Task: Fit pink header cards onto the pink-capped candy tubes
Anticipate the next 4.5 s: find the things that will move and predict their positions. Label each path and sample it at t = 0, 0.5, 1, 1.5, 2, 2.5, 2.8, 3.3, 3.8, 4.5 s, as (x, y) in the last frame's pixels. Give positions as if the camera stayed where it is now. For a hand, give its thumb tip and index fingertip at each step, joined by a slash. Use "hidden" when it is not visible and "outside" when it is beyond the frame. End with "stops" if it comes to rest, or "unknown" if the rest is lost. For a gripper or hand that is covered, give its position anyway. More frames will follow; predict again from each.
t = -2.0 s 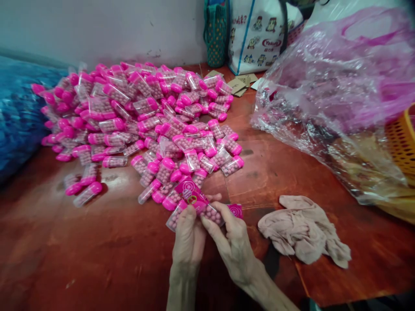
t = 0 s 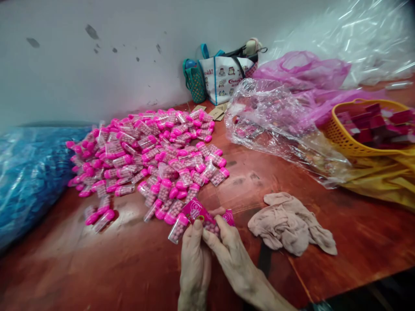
pink-capped candy tube: (209, 224) (207, 224) (204, 223) (196, 229) (201, 237) (202, 235) (201, 236) hidden hidden hidden
pink printed header sleeve: (197, 213) (200, 214) (200, 219) (193, 226) (201, 236) (201, 233) (201, 234) hidden hidden hidden
crumpled beige cloth: (290, 223) (290, 223) (290, 223) (290, 223) (290, 223) (290, 223) (290, 223) (290, 223) (281, 221) (282, 222)
left hand: (202, 219)/(209, 215) (204, 219)/(212, 223) (206, 229)/(212, 234) (192, 233)/(199, 230) (200, 241)/(203, 239) (202, 235)/(206, 236) (187, 233)/(204, 227) unknown
right hand: (208, 234)/(208, 219) (204, 235)/(205, 243) (201, 238)/(197, 246) (203, 252)/(198, 250) (200, 284)/(198, 214) (202, 271)/(200, 215) (197, 277)/(197, 221) (292, 220)/(295, 205) (293, 221)/(292, 219) (294, 211)/(293, 212)

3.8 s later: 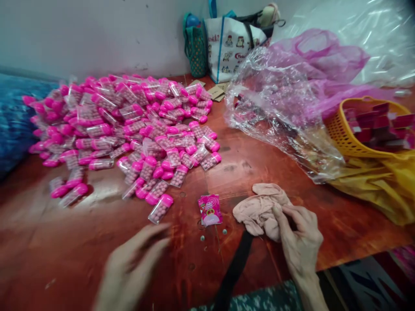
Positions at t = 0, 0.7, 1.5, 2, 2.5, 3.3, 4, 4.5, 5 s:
pink printed header sleeve: (211, 211) (211, 211) (207, 212) (212, 211) (205, 213) (201, 211) (200, 209) (196, 208) (189, 213)
crumpled beige cloth: (266, 211) (268, 212) (275, 214) stops
left hand: (185, 220)/(178, 211) (236, 220)/(243, 224) (203, 216)/(204, 214) (202, 211)/(199, 204) (208, 210)/(207, 215) (206, 208)/(206, 210) (204, 208)/(202, 210) (199, 203)/(193, 207) (196, 213)/(185, 206)
right hand: (278, 212)/(277, 210) (281, 203)/(280, 204) (219, 211)/(219, 213) (227, 206)/(221, 214) (210, 216)/(209, 224) (209, 216)/(208, 231) (206, 217)/(200, 224) (211, 211)/(207, 226) (208, 212)/(209, 231)

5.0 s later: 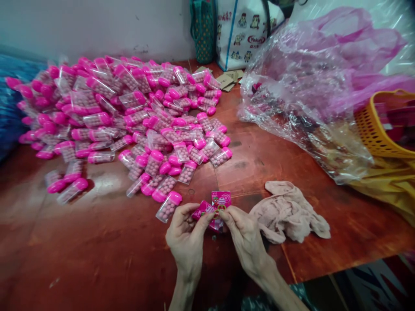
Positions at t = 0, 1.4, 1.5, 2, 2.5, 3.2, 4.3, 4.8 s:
pink printed header sleeve: (207, 215) (205, 224) (204, 226) (196, 229) (177, 239) (130, 235) (162, 227) (166, 231)
pink-capped candy tube: (169, 206) (169, 206) (169, 206) (169, 206) (169, 206) (172, 211) (178, 212) (179, 214)
left hand: (210, 213)/(198, 206) (198, 212)/(196, 223) (198, 212)/(197, 222) (190, 222)/(186, 224) (172, 243)/(170, 232) (114, 243)/(117, 234) (155, 222)/(158, 218) (156, 219)/(163, 210)
right hand: (223, 212)/(224, 232) (207, 226)/(205, 220) (208, 223)/(204, 224) (202, 225)/(198, 234) (183, 229)/(181, 240) (162, 230)/(163, 219) (179, 222)/(172, 224) (171, 230)/(167, 239)

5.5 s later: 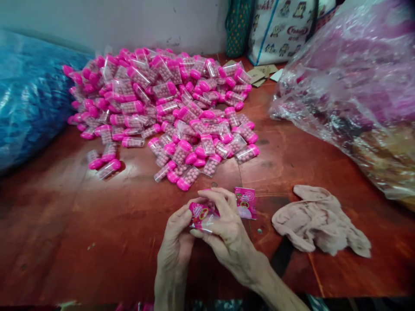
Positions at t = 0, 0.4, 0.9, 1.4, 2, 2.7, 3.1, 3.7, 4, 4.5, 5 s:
pink printed header sleeve: (203, 217) (200, 214) (185, 209) (182, 210) (182, 210) (187, 212) (189, 213) (189, 218) (191, 211) (186, 201) (190, 193)
pink-capped candy tube: (206, 204) (206, 204) (206, 204) (206, 204) (218, 203) (217, 218) (219, 217) (222, 220) (220, 214) (215, 208) (214, 209)
left hand: (192, 212)/(196, 207) (191, 210)/(196, 205) (173, 203)/(171, 204) (172, 204)/(171, 203) (172, 204)/(171, 202) (181, 204)/(184, 201) (182, 206)/(188, 201) (184, 216)/(188, 212) (186, 212)/(184, 205) (195, 208)/(193, 196) (195, 204)/(204, 194)
right hand: (197, 227)/(195, 235) (197, 224)/(197, 224) (225, 204)/(231, 186) (235, 208)/(247, 192) (221, 207)/(221, 194) (213, 229)/(208, 213) (214, 230)/(209, 212) (223, 223)/(215, 216) (220, 223)/(213, 208) (214, 221)/(211, 198) (211, 221)/(209, 196)

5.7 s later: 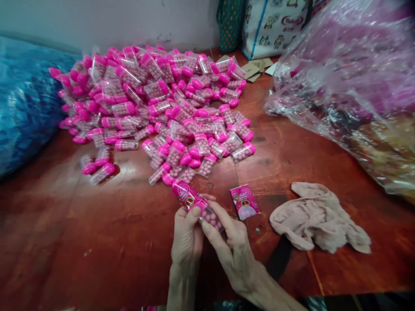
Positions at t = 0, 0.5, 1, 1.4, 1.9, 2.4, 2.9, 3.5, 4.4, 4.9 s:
pink printed header sleeve: (187, 196) (191, 193) (190, 192) (189, 192) (192, 190) (192, 190) (194, 188) (227, 186) (242, 194) (240, 189)
pink-capped candy tube: (209, 214) (207, 212) (204, 212) (202, 210) (206, 208) (204, 207) (207, 203) (228, 213) (228, 215) (226, 211)
left hand: (201, 206)/(204, 200) (200, 202)/(204, 198) (191, 204)/(201, 201) (190, 205)/(205, 203) (198, 204)/(205, 200) (199, 204)/(203, 196) (208, 204)/(211, 198) (231, 214)/(236, 211) (235, 220)/(236, 226) (233, 213)/(225, 208)
right hand: (207, 224)/(203, 201) (207, 219)/(206, 234) (208, 216)/(208, 234) (209, 213)/(208, 232) (209, 213)/(208, 229) (209, 211)/(207, 230) (214, 211)/(214, 223) (228, 191)/(226, 200) (224, 200)/(226, 208) (228, 195)/(229, 207)

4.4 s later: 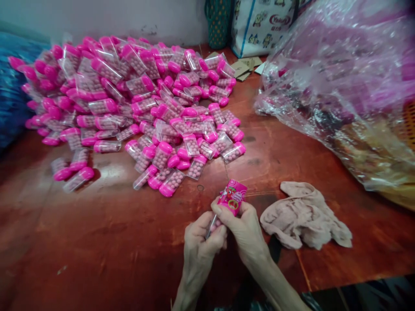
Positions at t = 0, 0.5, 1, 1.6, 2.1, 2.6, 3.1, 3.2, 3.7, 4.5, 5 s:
pink printed header sleeve: (232, 197) (230, 192) (226, 188) (230, 192) (231, 195) (223, 192) (231, 197) (232, 198) (229, 199) (226, 190) (214, 196)
pink-capped candy tube: (219, 219) (217, 216) (212, 212) (215, 216) (213, 216) (232, 232) (232, 234) (231, 234) (230, 235) (236, 221) (225, 227)
left hand: (226, 225)/(227, 231) (223, 218)/(215, 212) (214, 210)/(209, 202) (222, 215)/(213, 213) (215, 219)/(205, 205) (217, 226)/(221, 215) (221, 227)/(233, 224) (221, 227)/(232, 226) (217, 226)/(224, 234) (224, 219)/(228, 215) (216, 206)/(221, 204)
right hand: (214, 204)/(216, 212) (218, 200)/(219, 211) (224, 202)/(220, 215) (222, 200)/(219, 205) (212, 211)/(211, 219) (240, 213)/(228, 219) (240, 218)/(228, 233) (237, 217)/(226, 232) (233, 217)/(221, 239) (247, 203)/(231, 231) (227, 208)/(218, 252)

